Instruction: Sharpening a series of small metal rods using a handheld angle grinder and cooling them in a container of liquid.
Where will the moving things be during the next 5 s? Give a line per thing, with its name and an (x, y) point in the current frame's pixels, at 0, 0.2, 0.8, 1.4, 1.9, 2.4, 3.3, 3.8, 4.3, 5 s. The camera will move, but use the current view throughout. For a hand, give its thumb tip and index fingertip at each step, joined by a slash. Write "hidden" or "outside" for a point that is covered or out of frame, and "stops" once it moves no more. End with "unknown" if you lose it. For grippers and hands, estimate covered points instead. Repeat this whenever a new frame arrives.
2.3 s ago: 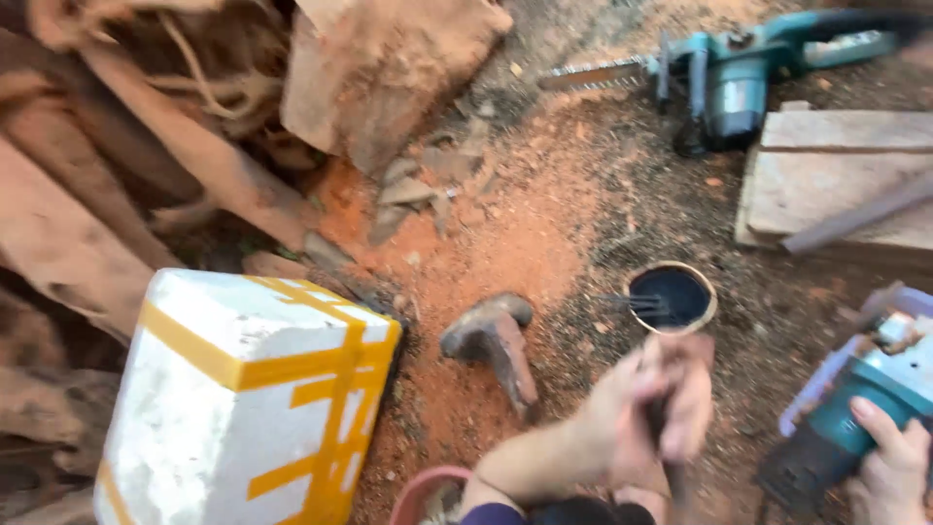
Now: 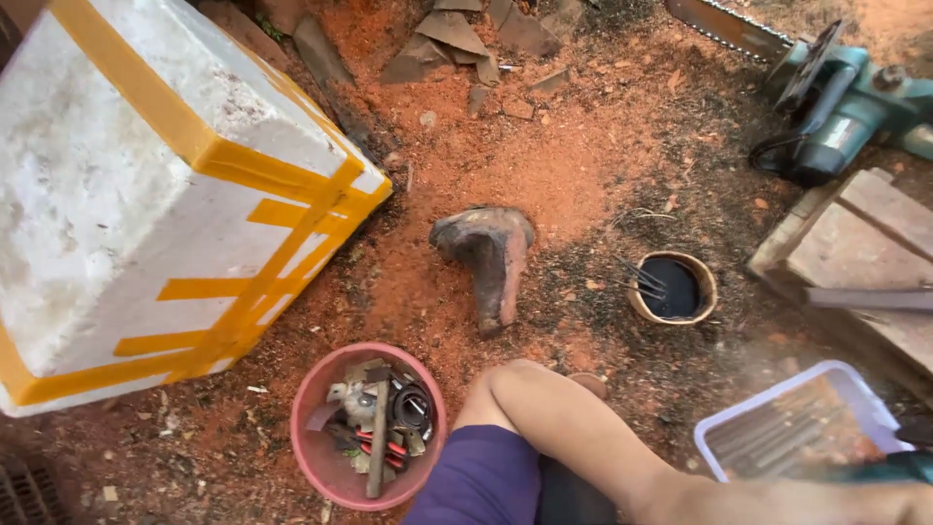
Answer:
teal angle grinder: (882, 471) (862, 519) outside (868, 472) (783, 430) (738, 408) (730, 404) (731, 404) (722, 403) (719, 403)
dark-handled carving chisel: hidden hidden outside (692, 403) (667, 340) (670, 347) (672, 357) (661, 355) stops
left hand: outside (764, 411)/(799, 377) (846, 518)/(861, 489) (633, 295)/(642, 281) (661, 352)/(675, 328) (666, 361)/(677, 338) (673, 368)/(678, 345) (662, 364)/(669, 343) (658, 366)/(664, 346) (649, 363)/(660, 347)
right hand: (840, 513)/(821, 448) outside/(874, 469) outside/(899, 514) (895, 487)/(848, 440) (736, 439)/(773, 420) (693, 432)/(731, 411) (685, 427)/(740, 408) (688, 427)/(740, 408) (680, 427)/(733, 409) (680, 431)/(730, 408)

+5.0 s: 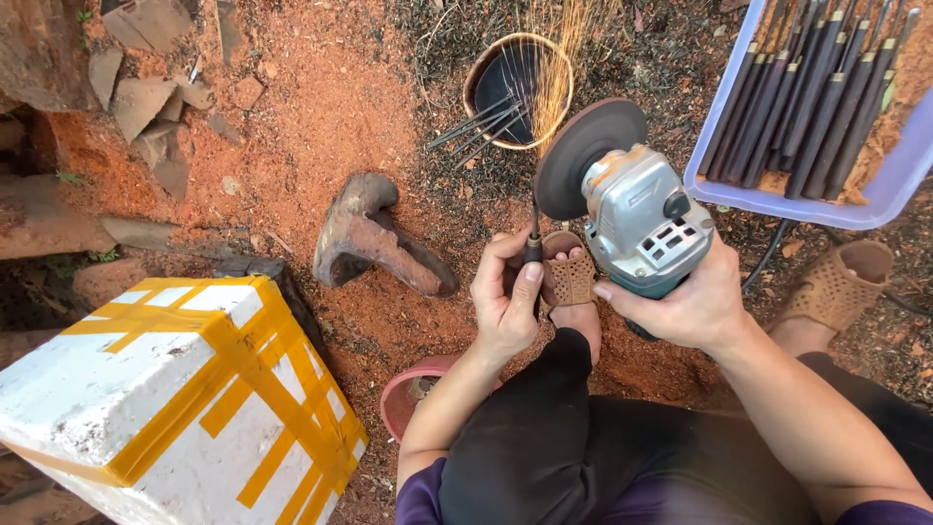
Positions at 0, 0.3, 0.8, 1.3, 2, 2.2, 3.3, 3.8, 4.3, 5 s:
teal angle grinder: (640, 225) (650, 220) (645, 225) (639, 207) (769, 163) (763, 162) (676, 224) (675, 224) (673, 226) (682, 216)
dark-handled carving chisel: (534, 248) (532, 250) (531, 252) (492, 244) (498, 133) (489, 165) (482, 224) (483, 224) (485, 223) (467, 205)
left hand: (529, 261)/(531, 229) (528, 264)/(532, 231) (528, 267)/(534, 234) (489, 228)/(486, 208) (502, 142)/(496, 124) (485, 180)/(488, 156) (539, 209)/(543, 186) (539, 211)/(543, 187) (536, 212)/(540, 189) (509, 178)/(512, 172)
right hand: (615, 293)/(653, 222) (621, 292)/(659, 222) (617, 293)/(655, 221) (597, 268)/(639, 203) (738, 214)/(749, 142) (743, 217)/(739, 140) (676, 277)/(645, 200) (673, 279)/(642, 211) (667, 283)/(638, 224) (672, 253)/(648, 195)

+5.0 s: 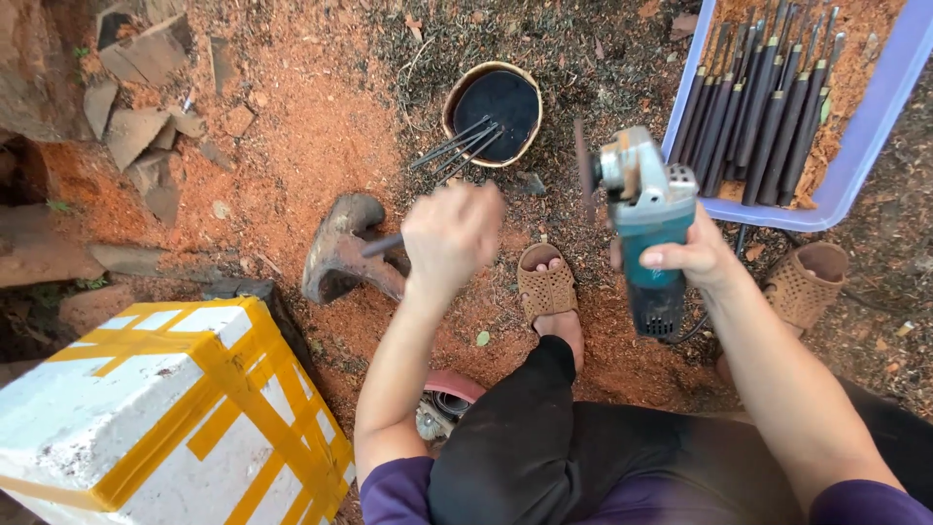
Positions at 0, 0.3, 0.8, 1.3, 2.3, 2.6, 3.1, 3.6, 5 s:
teal angle grinder: (649, 222) (680, 198) (702, 189) (702, 202) (627, 239) (626, 241) (622, 242) (657, 215) (613, 232)
dark-handled carving chisel: (449, 219) (452, 147) (467, 232) (506, 276) (520, 272) (519, 270) (519, 273) (485, 263) (515, 260)
left hand: (488, 193)/(490, 187) (482, 124)/(482, 121) (484, 226)/(468, 204) (523, 285)/(501, 262) (529, 277)/(519, 248) (528, 277)/(519, 250) (527, 278)/(519, 253) (484, 249)/(476, 230) (519, 273)/(512, 247)
right hand: (642, 256)/(617, 204) (664, 235)/(656, 177) (701, 235)/(680, 158) (693, 254)/(666, 182) (589, 322)/(611, 265) (591, 326)/(612, 273) (591, 326)/(610, 277) (625, 287)/(638, 213) (573, 317)/(594, 267)

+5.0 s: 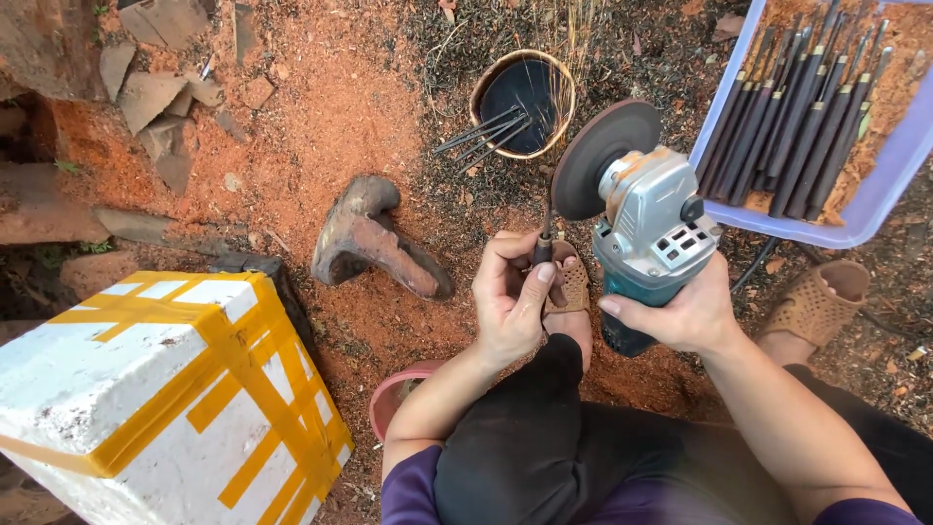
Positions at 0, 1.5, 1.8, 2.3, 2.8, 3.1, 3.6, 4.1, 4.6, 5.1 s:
left hand: (547, 264)/(542, 238) (547, 266)/(539, 243) (542, 267)/(537, 245) (528, 270)/(530, 249) (529, 269)/(532, 247) (534, 267)/(531, 247) (533, 266)/(531, 248) (538, 266)/(533, 247) (524, 270)/(527, 251) (523, 269)/(531, 254)

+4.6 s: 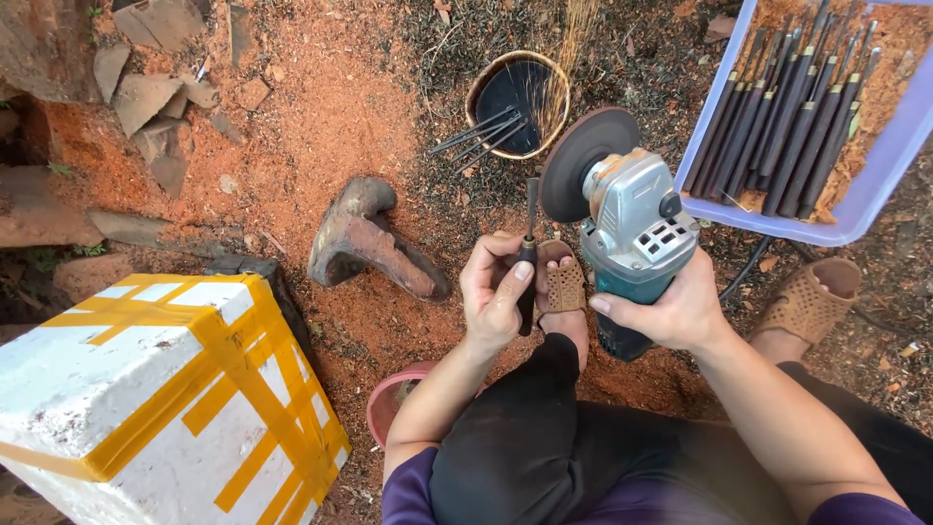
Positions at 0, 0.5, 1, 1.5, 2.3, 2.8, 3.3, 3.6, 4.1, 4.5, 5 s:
teal angle grinder: (633, 229) (634, 228) (718, 178) (724, 175) (706, 184) (657, 222) (645, 229) (646, 229) (643, 232) (641, 231) (683, 219)
dark-handled carving chisel: (528, 255) (529, 256) (499, 135) (506, 144) (514, 198) (526, 239) (528, 243) (528, 243) (528, 243) (527, 245) (515, 271)
left hand: (520, 264)/(524, 246) (520, 263)/(527, 248) (499, 140)/(496, 126) (501, 159)/(500, 138) (528, 208)/(524, 178) (529, 243)/(544, 215) (530, 246)/(545, 221) (532, 247)/(546, 222) (530, 248)/(545, 224) (528, 248)/(543, 226) (518, 277)/(530, 246)
right hand: (588, 307)/(618, 251) (591, 307)/(618, 253) (670, 248)/(689, 180) (672, 244)/(696, 164) (647, 256)/(679, 189) (595, 311)/(627, 254) (593, 311)/(620, 262) (592, 310)/(617, 264) (595, 309)/(621, 266) (597, 307)/(622, 267) (621, 305)/(653, 232)

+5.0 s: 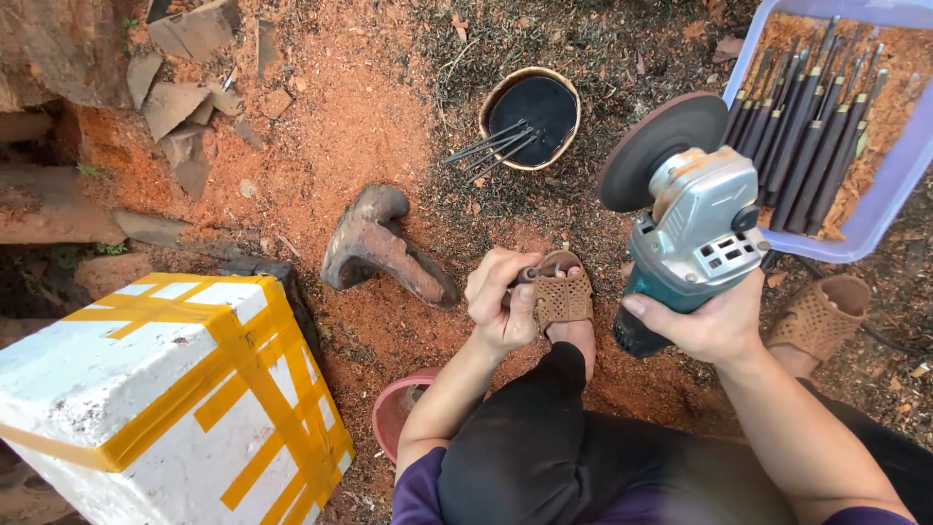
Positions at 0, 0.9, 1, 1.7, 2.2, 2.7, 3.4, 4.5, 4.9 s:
teal angle grinder: (691, 229) (643, 251) (643, 250) (639, 251) (638, 251) (640, 249) (708, 197) (661, 236) (648, 241)
dark-handled carving chisel: (526, 277) (524, 258) (524, 258) (524, 257) (525, 257) (526, 256) (507, 162) (546, 242) (550, 246)
left hand: (530, 283)/(541, 253) (526, 261)/(542, 240) (526, 261)/(542, 239) (524, 261)/(541, 239) (524, 259)/(541, 238) (526, 258)/(543, 237) (507, 172)/(502, 162) (551, 251)/(540, 215) (557, 254)/(548, 219)
right hand: (630, 312)/(662, 241) (602, 328)/(627, 283) (601, 327)/(627, 284) (600, 326)/(624, 283) (600, 328)/(624, 285) (600, 324)/(627, 280) (657, 273)/(683, 203) (613, 316)/(643, 261) (610, 311)/(636, 267)

